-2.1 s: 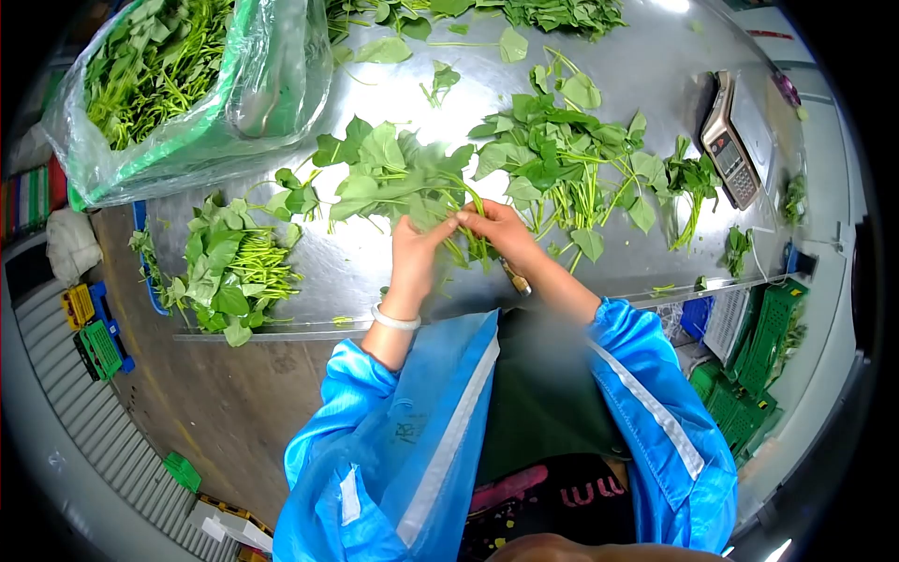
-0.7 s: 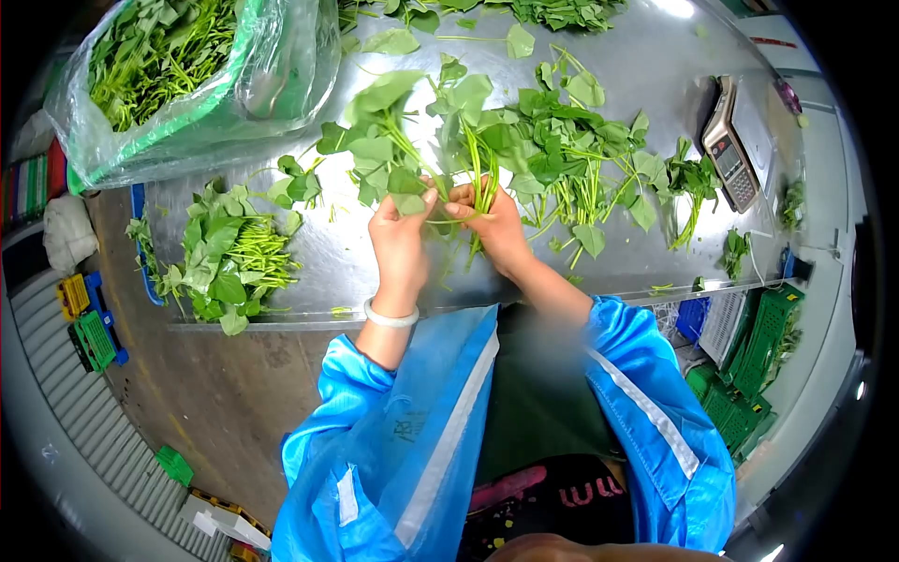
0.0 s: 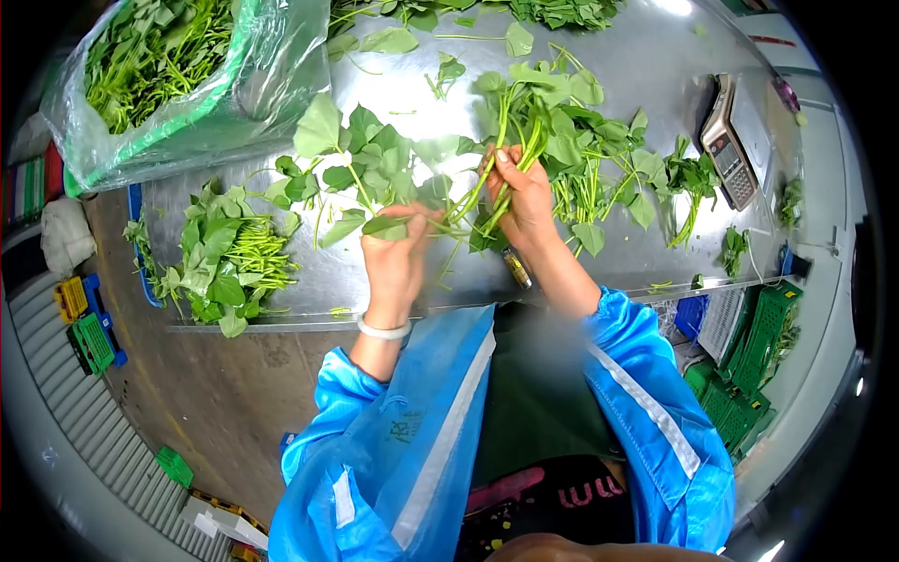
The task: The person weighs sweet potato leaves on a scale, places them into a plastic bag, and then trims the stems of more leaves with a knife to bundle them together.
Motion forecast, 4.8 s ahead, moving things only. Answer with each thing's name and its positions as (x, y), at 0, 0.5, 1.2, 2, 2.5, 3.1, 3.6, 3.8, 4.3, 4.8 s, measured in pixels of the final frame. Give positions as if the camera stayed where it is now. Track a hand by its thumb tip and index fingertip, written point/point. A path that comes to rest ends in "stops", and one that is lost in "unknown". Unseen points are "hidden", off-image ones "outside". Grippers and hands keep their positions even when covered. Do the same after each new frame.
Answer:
long-stemmed bunch of sweet potato leaves: (520, 133) (529, 113) (435, 194) (466, 173) (462, 163) (464, 178) (519, 197) (518, 192) (478, 180) (481, 165)
left hand: (418, 223)/(409, 213) (439, 221)/(444, 216) (476, 214)/(489, 200) (514, 190)/(512, 183) (498, 174)/(493, 175) (494, 182)/(502, 188) (545, 215)/(549, 216) (534, 212)/(532, 207) (522, 210)/(513, 197) (499, 197)/(503, 181)
right hand: (505, 151)/(509, 153) (516, 162)/(525, 164) (473, 258)/(476, 232) (594, 178)/(599, 167) (565, 212)/(564, 212) (618, 213)/(619, 209) (587, 253)/(587, 244) (555, 291)/(551, 288) (528, 226)/(528, 216) (535, 223)/(524, 223)

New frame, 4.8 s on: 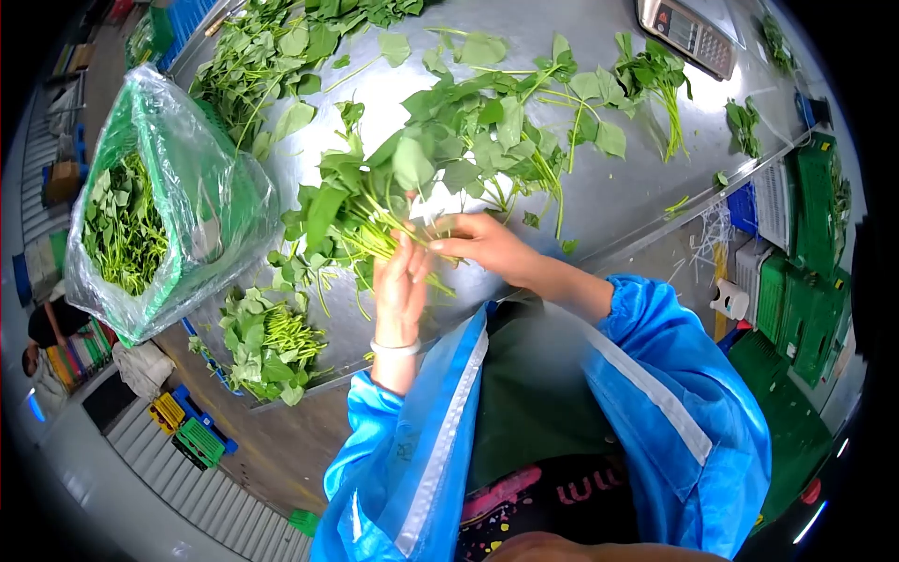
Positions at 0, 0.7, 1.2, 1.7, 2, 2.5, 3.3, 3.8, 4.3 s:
long-stemmed bunch of sweet potato leaves: (365, 218) (358, 220) (342, 234) (363, 233) (395, 209) (377, 215) (370, 216) (358, 220) (314, 230)
left hand: (397, 234)/(404, 212) (376, 228)/(382, 218) (364, 225)/(373, 216) (404, 225)/(406, 216) (439, 220)/(438, 212) (413, 224)/(422, 214) (413, 214)/(408, 215) (416, 216)/(402, 217) (370, 224)/(355, 240)
right hand: (438, 242)/(434, 244) (546, 178)/(552, 160) (507, 250)/(501, 232) (517, 174)/(518, 169) (459, 246)/(466, 232) (441, 226)/(441, 225) (502, 189)/(492, 197) (469, 205)/(462, 215) (463, 230)/(470, 217)

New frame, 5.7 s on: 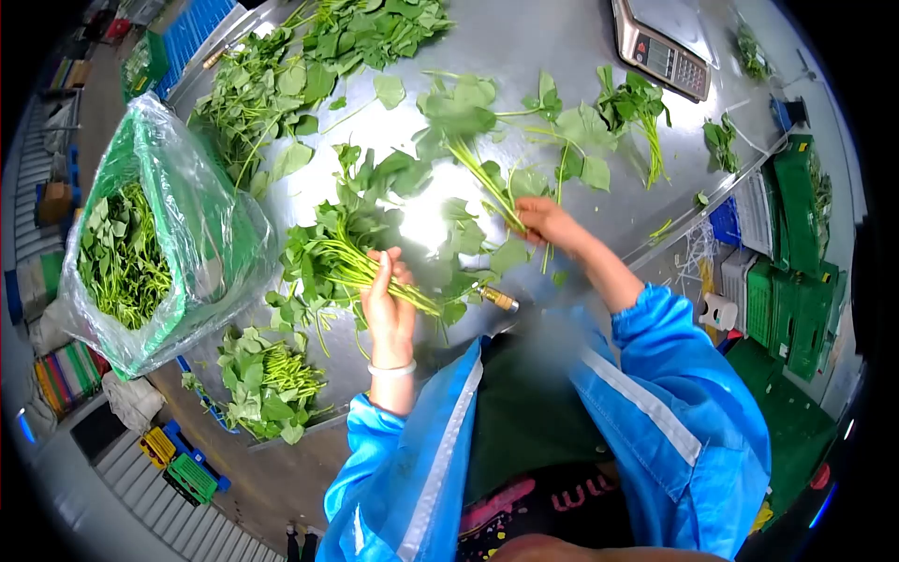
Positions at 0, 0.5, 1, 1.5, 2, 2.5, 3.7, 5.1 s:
long-stemmed bunch of sweet potato leaves: (344, 259) (377, 245) (348, 264) (334, 259) (269, 302) (335, 264) (287, 267) (595, 107)
left hand: (381, 259)/(377, 255) (438, 257)/(418, 262) (403, 258)/(387, 257) (409, 274)/(390, 279) (307, 300)/(298, 297) (388, 260)/(380, 262) (334, 265)/(324, 259) (634, 152)/(623, 149)
right hand: (513, 217)/(510, 224) (464, 266)/(456, 276) (474, 234)/(467, 234) (428, 258)/(426, 250) (445, 257)/(449, 241) (422, 235)/(422, 226) (460, 250)/(458, 231) (632, 176)/(631, 146)

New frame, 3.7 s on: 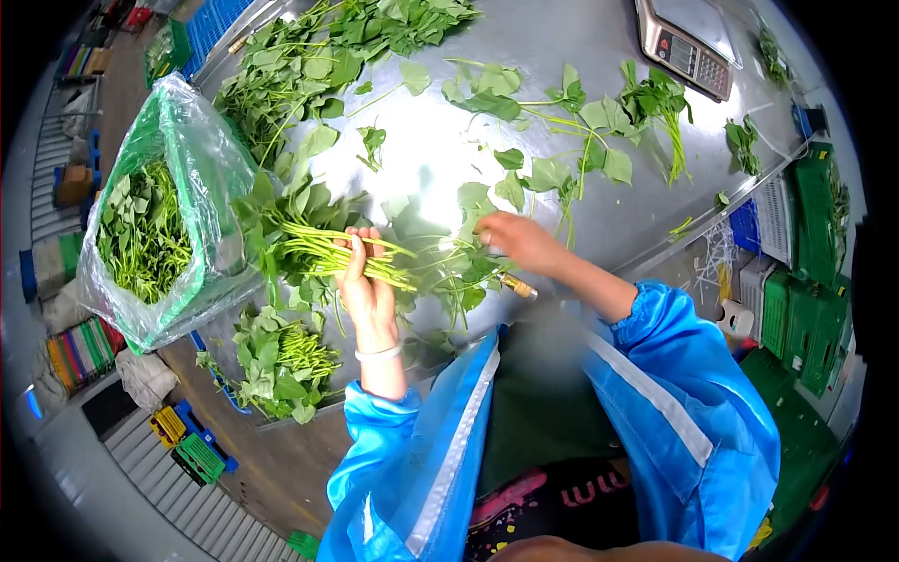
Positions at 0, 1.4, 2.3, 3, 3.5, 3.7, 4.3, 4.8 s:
long-stemmed bunch of sweet potato leaves: (309, 242) (617, 98) outside (695, 1) stops
curved knife with yellowish handle: (515, 285) (515, 285) (515, 285) (515, 285) (510, 282) (507, 281) (459, 305) (393, 315)
left hand: (356, 241)/(346, 235) (655, 144)/(645, 141) (652, 175)/(642, 169) (450, 300)/(426, 281) (323, 392)/(291, 373) (300, 379)/(277, 353) (300, 364)/(279, 338) (275, 369)/(257, 344)
right hand: (481, 231)/(480, 213) (653, 167)/(653, 138) (693, 26)/(700, 17) (620, 242)/(607, 232) (510, 299)/(499, 278) (517, 296)/(506, 270) (450, 318)/(445, 296) (409, 339)/(405, 325)

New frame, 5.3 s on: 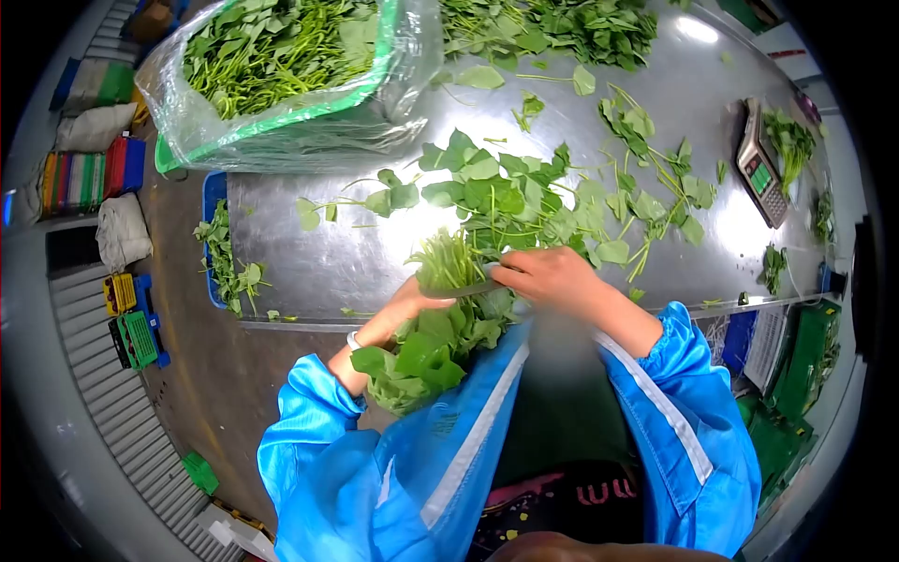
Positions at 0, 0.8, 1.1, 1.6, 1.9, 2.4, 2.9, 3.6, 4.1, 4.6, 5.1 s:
thick bunch of sweet potato leaves: (435, 323) (468, 339) (463, 337) (451, 341) (413, 308) (427, 236) (582, 163) (557, 162) (611, 166) stops
curved knife with yellowish handle: (480, 284) (531, 295) (532, 292) (637, 244) (679, 223) (670, 237) (661, 251) (650, 264) stops
small handful of sweet potato leaves: hidden hidden hidden hidden hidden hidden hidden hidden (481, 163) (548, 153) (550, 172)
left hand: (451, 301)/(462, 269) (508, 318)/(510, 301) (502, 321)/(504, 304) (493, 306)/(497, 287) (418, 264)/(427, 229) (406, 182)/(419, 142) (583, 223)/(609, 205) (559, 159)/(542, 147) (469, 164)/(469, 157) (447, 207)/(433, 202) (537, 225)/(538, 224)
right hand: (522, 284)/(498, 270) (549, 296)/(549, 291) (558, 293)/(559, 286) (549, 288)/(548, 274) (666, 231)/(672, 221) (518, 225)/(512, 208) (657, 270)/(665, 255) (604, 184)/(616, 158) (634, 187)/(638, 170) (566, 193)/(566, 202) (544, 237)/(545, 253)

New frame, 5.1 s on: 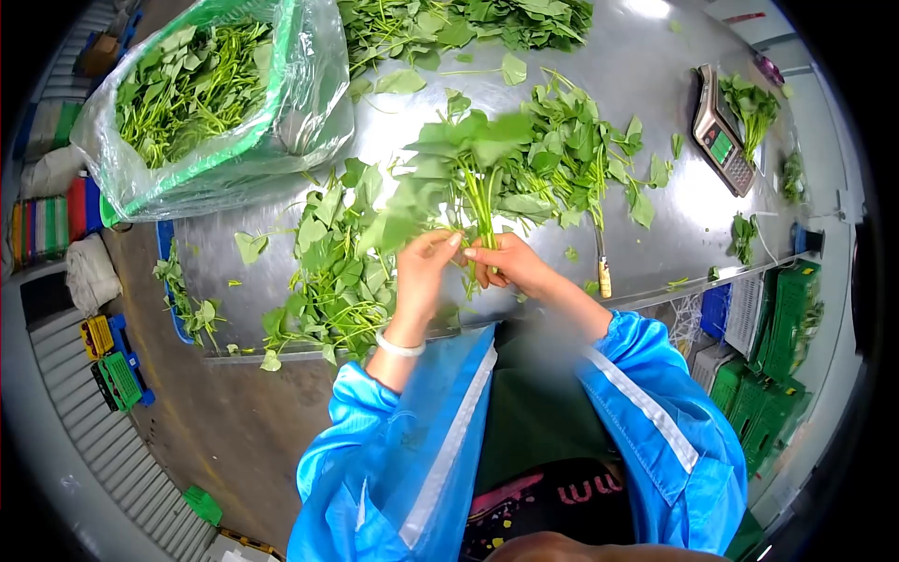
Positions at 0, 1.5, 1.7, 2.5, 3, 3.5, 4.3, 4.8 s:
small handful of sweet potato leaves: (466, 180) (389, 226) (387, 226) (331, 249) (301, 247) (354, 209) (282, 269) (322, 248)
left hand: (456, 240)/(459, 238) (414, 255)/(419, 248) (411, 255)/(416, 255) (370, 262)/(370, 259) (354, 261)/(343, 254) (395, 228)/(396, 220) (300, 261)/(314, 257) (338, 248)/(346, 231)
right hand: (467, 252)/(470, 267) (428, 284)/(444, 308) (431, 252)/(433, 267) (415, 258)/(420, 256) (455, 195)/(463, 197) (426, 264)/(424, 258) (441, 230)/(441, 224) (419, 238)/(429, 231)

